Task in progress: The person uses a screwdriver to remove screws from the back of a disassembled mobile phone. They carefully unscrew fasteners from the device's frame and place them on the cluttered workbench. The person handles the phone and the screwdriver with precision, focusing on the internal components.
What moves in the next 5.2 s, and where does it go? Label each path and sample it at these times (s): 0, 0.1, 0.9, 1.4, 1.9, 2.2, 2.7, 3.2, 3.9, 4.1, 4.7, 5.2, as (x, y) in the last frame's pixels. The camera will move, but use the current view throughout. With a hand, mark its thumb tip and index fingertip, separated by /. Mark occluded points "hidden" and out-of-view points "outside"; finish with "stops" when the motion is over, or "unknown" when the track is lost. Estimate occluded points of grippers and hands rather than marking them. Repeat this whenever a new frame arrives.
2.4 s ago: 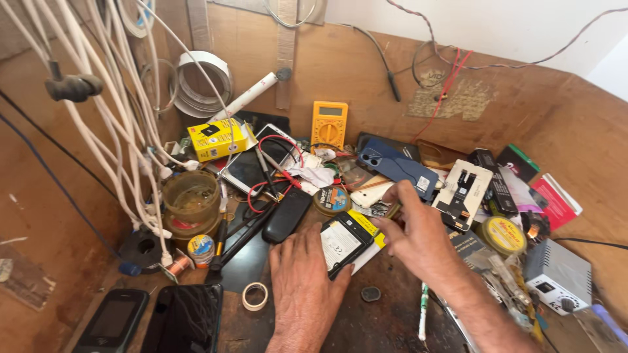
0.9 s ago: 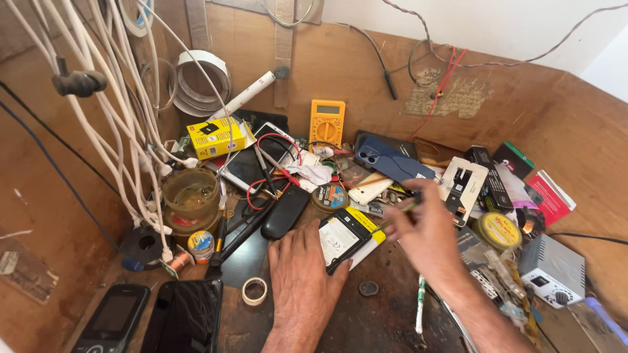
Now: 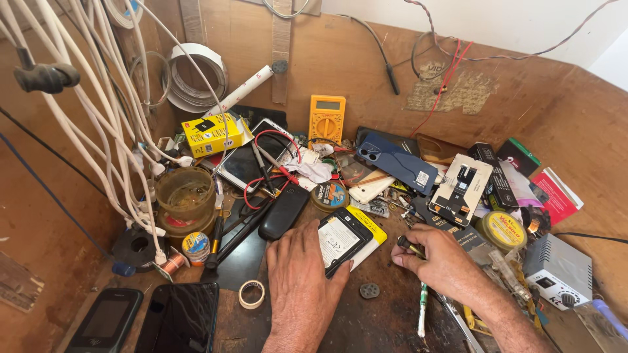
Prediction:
brass precision screwdriver with black cap: (414, 250) (413, 251) (419, 244) (417, 250) (419, 245) (408, 248) (421, 248) (429, 250) (412, 254) (422, 246) (424, 248) (433, 242)
left hand: (344, 266)/(315, 218) (344, 267)/(314, 218) (378, 255)/(374, 241) (383, 255)/(376, 243) (386, 259)/(378, 248) (384, 254)/(385, 255) (381, 250)/(381, 255) (383, 242)/(391, 254) (386, 246)/(389, 267) (387, 242)/(390, 261) (369, 236)/(378, 246) (371, 231)/(384, 250)
right hand: (394, 261)/(399, 254) (396, 264)/(396, 255) (399, 247)/(397, 251) (396, 252)/(394, 254) (408, 250)/(410, 249) (401, 263)/(411, 253) (411, 253)/(411, 249) (402, 248)/(405, 243) (396, 255)/(398, 250) (404, 250)/(414, 253) (406, 256)/(410, 250) (408, 240)/(410, 240)

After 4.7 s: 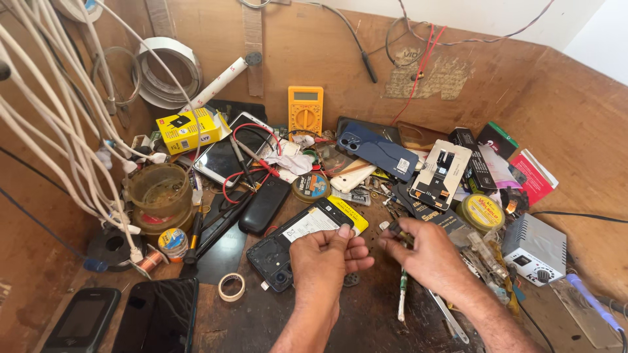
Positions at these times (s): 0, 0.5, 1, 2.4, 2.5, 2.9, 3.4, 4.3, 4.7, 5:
brass precision screwdriver with black cap: (402, 235) (409, 229) (398, 230) (407, 217) (413, 204) (425, 206) (415, 215) (414, 220) (413, 217) (416, 214)
left hand: (346, 226)/(355, 235) (349, 221)/(362, 239) (361, 222)/(367, 241) (368, 226)/(376, 238) stops
right hand: (385, 244)/(389, 238) (384, 228)/(386, 228) (374, 235)/(376, 230) (394, 222)/(389, 217) (405, 209)/(396, 209) (412, 210)/(421, 189) (402, 222)/(428, 182) (401, 221)/(423, 195) (399, 221)/(417, 193) (402, 217)/(419, 194)

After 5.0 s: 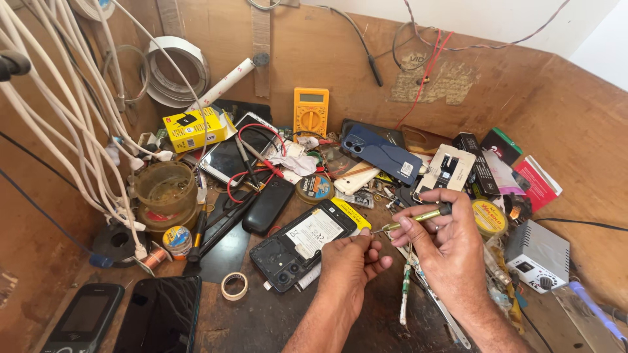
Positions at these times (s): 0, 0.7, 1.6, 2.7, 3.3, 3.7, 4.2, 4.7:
brass precision screwdriver with black cap: (419, 218) (428, 221) (435, 218) (385, 203) (377, 197) (378, 204) stops
left hand: (366, 231)/(375, 242) (368, 230)/(376, 241) (362, 231)/(374, 239) (325, 263)/(288, 207) (323, 264)/(291, 208) (324, 263)/(292, 210) stops
right hand: (405, 220)/(423, 198) (412, 221)/(434, 200) (421, 214)/(442, 198) (379, 202)/(394, 184) (369, 196)/(384, 179) (372, 204)/(387, 187) stops

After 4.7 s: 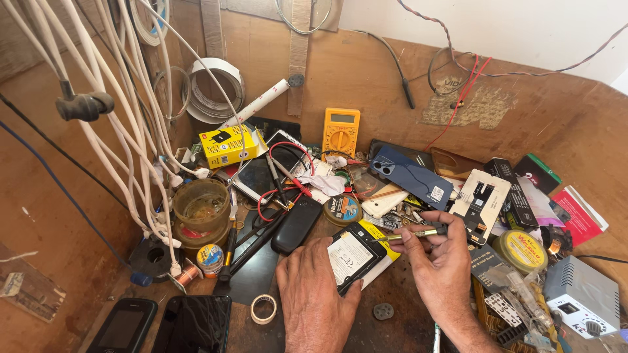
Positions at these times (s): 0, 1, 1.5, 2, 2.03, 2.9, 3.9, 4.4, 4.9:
brass precision screwdriver with black cap: (414, 234) (417, 232) (414, 235) (414, 236) (414, 236) (388, 214) (392, 213) stops
right hand: (407, 233)/(422, 216) (410, 231)/(426, 214) (405, 235)/(422, 217) (405, 236)/(420, 218) (405, 236)/(420, 218) (377, 223)/(385, 204) (377, 222)/(390, 200) stops

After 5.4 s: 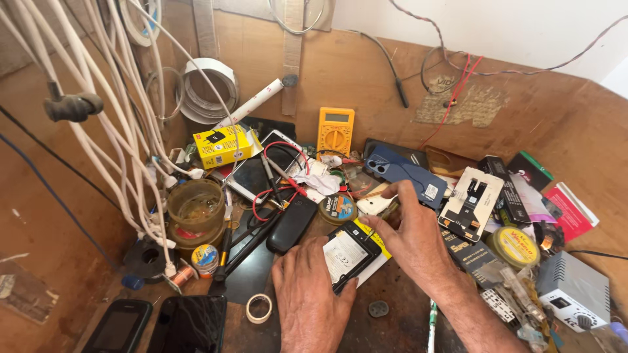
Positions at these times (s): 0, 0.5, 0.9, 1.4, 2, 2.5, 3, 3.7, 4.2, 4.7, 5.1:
brass precision screwdriver with black cap: (389, 210) (384, 210) (387, 211) (382, 211) (389, 211) (429, 213) (430, 237) (406, 263) (423, 256) (417, 263) (421, 267)
left hand: (352, 284)/(324, 233) (350, 285)/(322, 235) (352, 284)/(324, 234) (352, 285)/(324, 234) (354, 284)/(326, 234) (351, 283)/(324, 234) (353, 278)/(329, 235) (352, 271)/(332, 240) (393, 270)/(389, 261) (394, 267)/(378, 257) (399, 267)/(377, 259)
right hand: (368, 218)/(389, 197) (366, 218)/(382, 196) (368, 219)/(387, 198) (371, 222)/(382, 197) (373, 222)/(383, 197) (416, 217)/(426, 198) (420, 240)/(422, 235) (394, 278)/(404, 269) (406, 264)/(398, 262) (408, 270)/(416, 256) (408, 272)/(418, 268)

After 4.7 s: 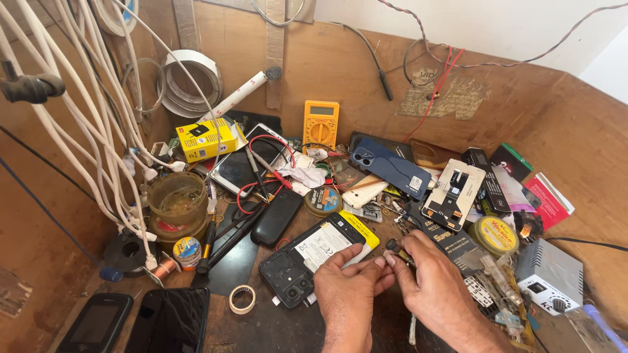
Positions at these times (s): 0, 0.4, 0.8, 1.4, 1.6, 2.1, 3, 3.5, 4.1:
brass precision screwdriver with black cap: (401, 253) (406, 257) (415, 256) (408, 255) (410, 254) (416, 253) (423, 254) (416, 250) (418, 249)
left hand: (379, 257)/(364, 248) (383, 257)/(363, 250) (382, 260)/(363, 250) (384, 262)/(361, 246) (385, 261)/(362, 245) (387, 261)/(363, 247) (383, 257)/(361, 250) (387, 261)/(366, 249) (393, 255)/(372, 249)
right hand: (393, 260)/(400, 247) (393, 262)/(403, 258) (399, 257)/(405, 262) (393, 260)/(400, 259) (396, 258)/(393, 263) (398, 253)/(407, 265) (398, 261)/(407, 260) (402, 259)/(398, 256) (402, 253)/(393, 251)

